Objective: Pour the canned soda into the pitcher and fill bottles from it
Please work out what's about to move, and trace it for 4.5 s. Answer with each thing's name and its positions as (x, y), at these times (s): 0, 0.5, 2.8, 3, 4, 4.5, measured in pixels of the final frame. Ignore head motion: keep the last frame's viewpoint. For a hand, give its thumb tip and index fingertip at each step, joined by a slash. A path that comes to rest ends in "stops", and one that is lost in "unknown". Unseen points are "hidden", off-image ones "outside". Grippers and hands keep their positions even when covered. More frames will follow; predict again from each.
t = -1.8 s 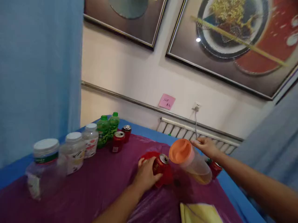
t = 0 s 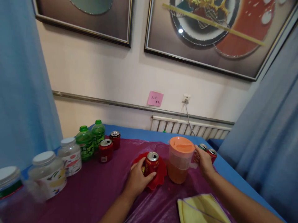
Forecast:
red soda can: (151, 164) (148, 163) (218, 167) stops
left hand: (152, 173)/(148, 158) (153, 170)/(147, 157) (151, 165)/(150, 158) (149, 163)/(148, 156) (127, 157)/(123, 154) (114, 151)/(104, 149)
right hand: (195, 145)/(198, 155) (206, 151)/(203, 155) (221, 163)/(228, 163) (198, 192)/(194, 184) outside (191, 198)/(185, 200)

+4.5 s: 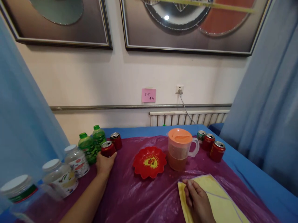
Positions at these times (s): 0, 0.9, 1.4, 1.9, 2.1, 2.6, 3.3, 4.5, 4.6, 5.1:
clear pitcher with orange lid: (179, 149) (179, 149) (179, 149) (179, 149) (179, 149) (178, 148) (175, 148) (173, 151) stops
red soda can: (109, 151) (126, 146) (141, 150) (144, 155) (143, 156) (145, 157) (146, 160) stops
left hand: (116, 151)/(106, 150) (131, 148)/(121, 146) (145, 151)/(137, 145) (147, 160)/(143, 152) (147, 161)/(142, 152) (148, 164)/(143, 154) (149, 167)/(145, 156) (151, 170)/(147, 158) stops
right hand: (186, 182)/(183, 184) (179, 187)/(179, 189) (196, 182)/(197, 192) (194, 140)/(194, 142) (193, 137)/(194, 146) unknown

